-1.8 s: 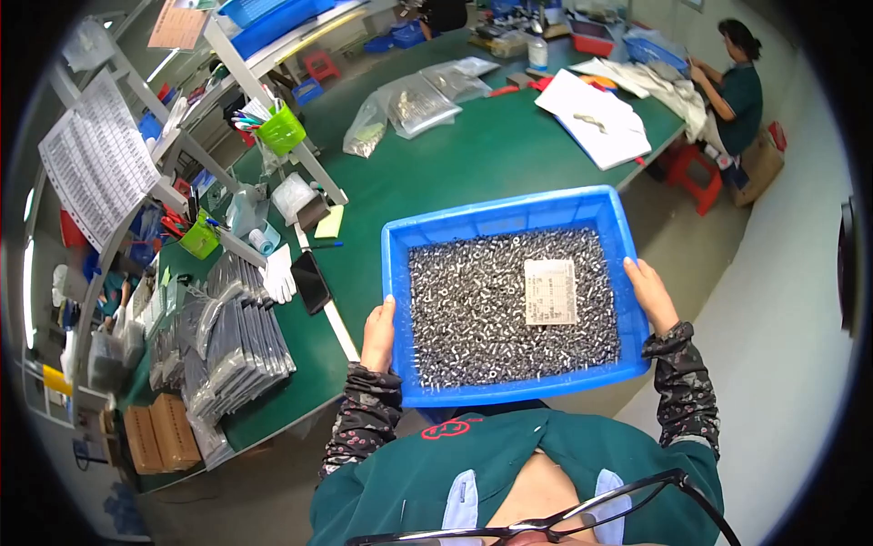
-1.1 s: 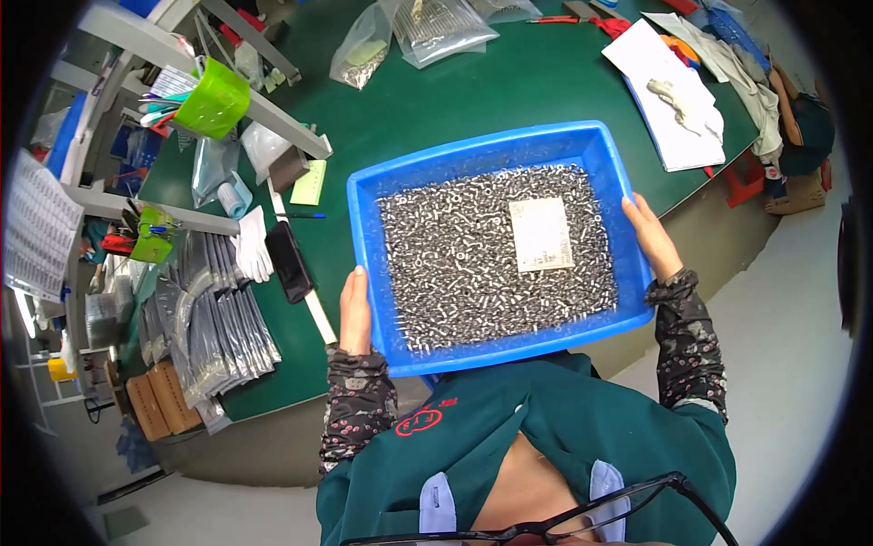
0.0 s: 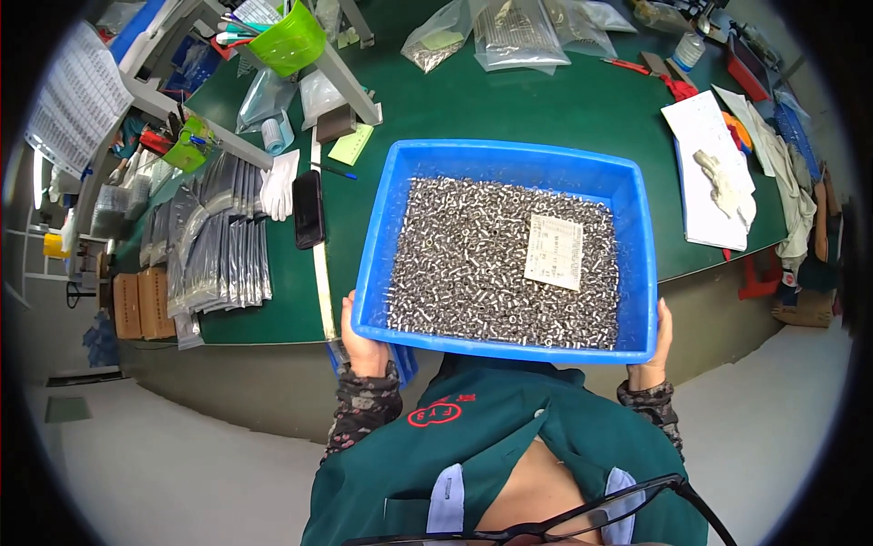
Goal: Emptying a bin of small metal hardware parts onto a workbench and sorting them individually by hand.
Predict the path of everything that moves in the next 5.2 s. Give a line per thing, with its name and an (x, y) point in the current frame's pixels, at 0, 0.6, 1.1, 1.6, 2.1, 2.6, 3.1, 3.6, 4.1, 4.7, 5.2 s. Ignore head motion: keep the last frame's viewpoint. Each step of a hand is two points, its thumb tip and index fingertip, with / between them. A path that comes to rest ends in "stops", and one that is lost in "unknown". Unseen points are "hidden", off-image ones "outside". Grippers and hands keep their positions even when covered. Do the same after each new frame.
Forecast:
blue plastic bin: (506, 254) (543, 238) (541, 205) (534, 195) (531, 193) (535, 200) (533, 194) (531, 187) (532, 187) (526, 107) (523, 98)
pile of small metal parts: (498, 266) (537, 220) (540, 159) (525, 139) (516, 139) (514, 130) (506, 117) (498, 105) (499, 108) hidden hidden
paper label card: (554, 251) (582, 192) (578, 127) (577, 110) (575, 114) (577, 123) (575, 121) (575, 121) (575, 121) hidden hidden
left hand: (340, 300)/(365, 291) (319, 232)/(367, 227) (311, 164)/(371, 177) (325, 162)/(362, 168) (361, 172)/(364, 164) (379, 142)/(380, 132) unknown
right hand: (663, 300)/(642, 292) (709, 217)/(690, 219) (705, 152)/(674, 177) unknown

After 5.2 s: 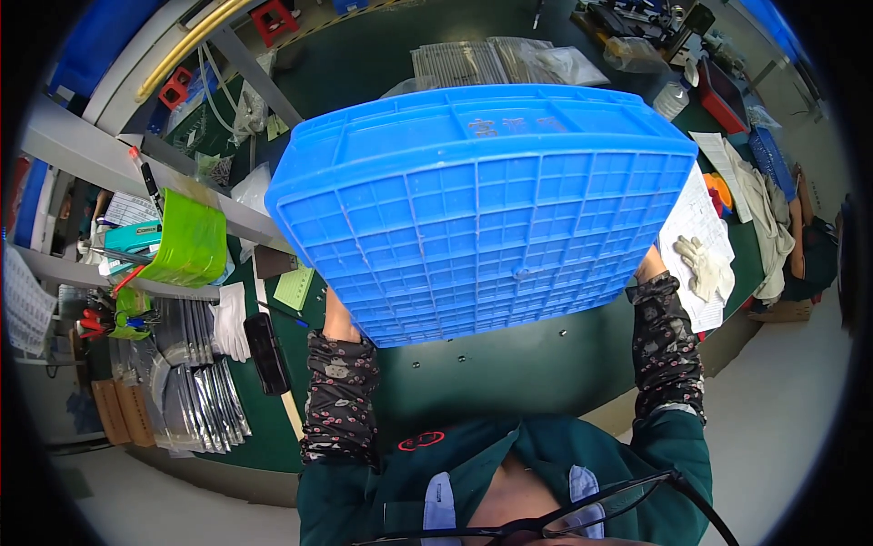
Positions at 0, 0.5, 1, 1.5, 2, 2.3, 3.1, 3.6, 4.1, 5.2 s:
blue plastic bin: (483, 216) (484, 220) (487, 213) (476, 197) (485, 204) (477, 208) (447, 223) (465, 191) (492, 196) (673, 391)

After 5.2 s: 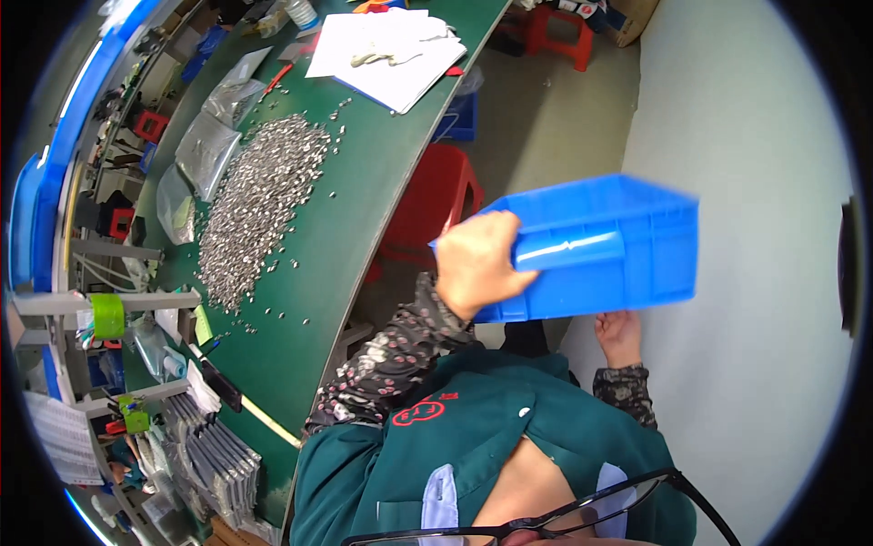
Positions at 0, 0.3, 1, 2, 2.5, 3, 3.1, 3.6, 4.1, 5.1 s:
blue plastic bin: (580, 251) (584, 254) (576, 152) (508, 81) (478, 74) (461, 72) (459, 83) (451, 86) stops
red plastic stool: (434, 202) (434, 202) (434, 202) (418, 208) (401, 244) (422, 314) (429, 307) (424, 300) stops
left hand: (526, 257)/(511, 232) (564, 262)/(559, 238) (561, 183)/(566, 160) (471, 185)/(459, 177) (463, 238)/(457, 238) (479, 335)/(477, 339) (489, 312)/(486, 316) (466, 223)/(459, 220) (416, 242)/(402, 239) (450, 214)/(448, 212)
right hand: (628, 300)/(611, 298) (662, 286)/(630, 284) (633, 208)/(619, 212) (551, 106)/(545, 102) (519, 81)/(517, 81) (492, 86)/(491, 84) (485, 97)/(486, 94) (478, 98)/(481, 94) (545, 131)/(541, 127) (541, 145)/(536, 140)

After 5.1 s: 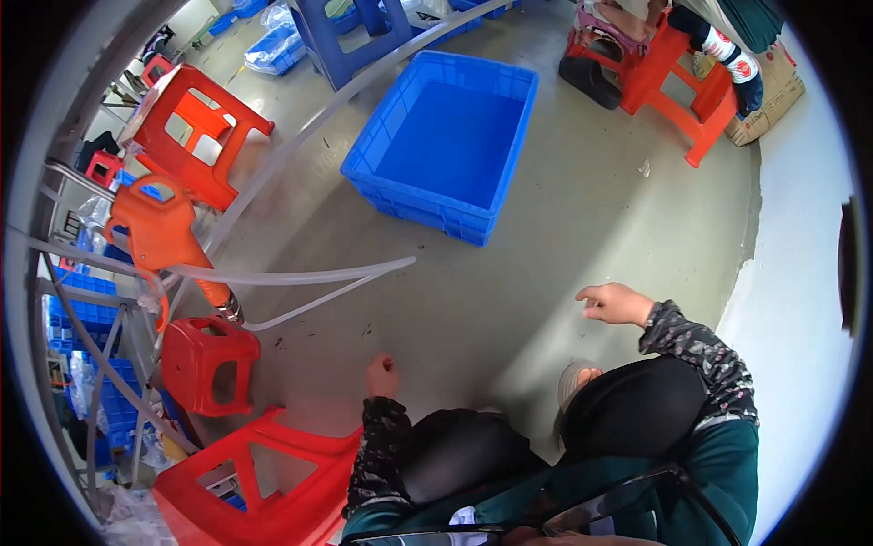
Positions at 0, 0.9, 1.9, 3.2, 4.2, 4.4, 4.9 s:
pile of small metal parts: hidden (33, 331) (33, 331) (42, 346) (66, 350) stops
left hand: (390, 367)/(389, 363) (405, 520)/(399, 509) outside unknown
right hand: (584, 316)/(578, 300) (785, 470)/(757, 447) unknown

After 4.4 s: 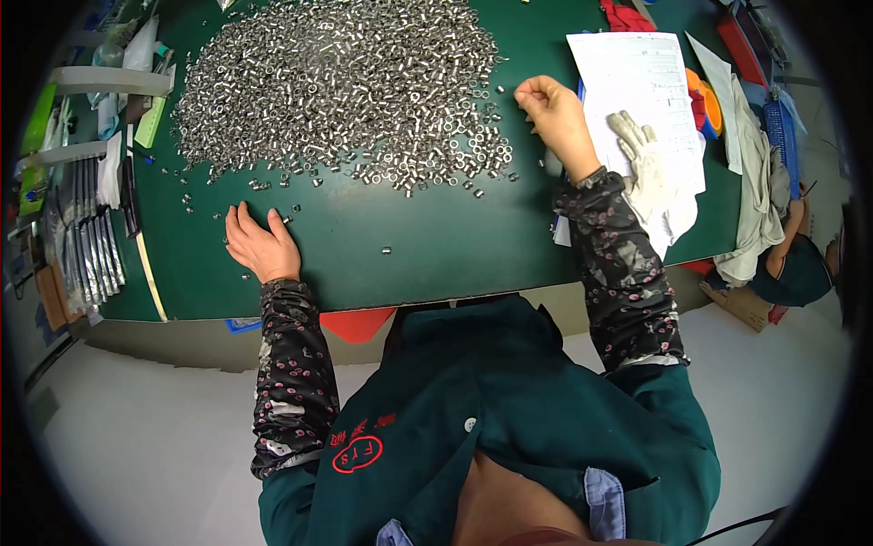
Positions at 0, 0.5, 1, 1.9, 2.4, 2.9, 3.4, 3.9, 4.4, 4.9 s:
right hand: (515, 97)/(518, 95) (492, 110)/(494, 104) (527, 97)/(522, 98) (501, 112)/(496, 98) (519, 109)/(524, 110) (593, 98)/(577, 96) (505, 88)/(513, 83) (509, 74)/(516, 71) (529, 77)/(519, 75) (534, 79)/(533, 79)

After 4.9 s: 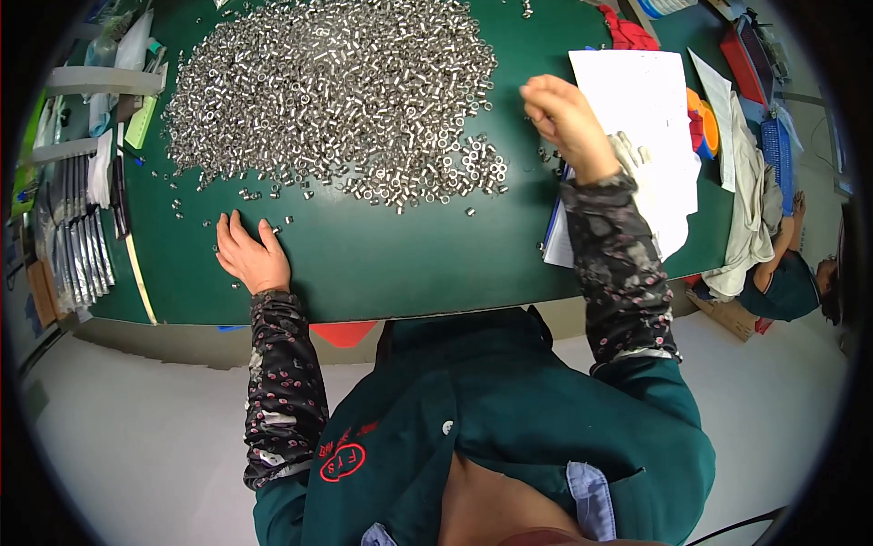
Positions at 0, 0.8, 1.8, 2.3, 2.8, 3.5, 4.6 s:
right hand: (531, 95)/(531, 95) (553, 163)/(552, 162) (510, 194)/(510, 185) (533, 182)/(536, 185) (495, 169)/(501, 163) (530, 158)/(529, 155) (549, 167)/(541, 159)

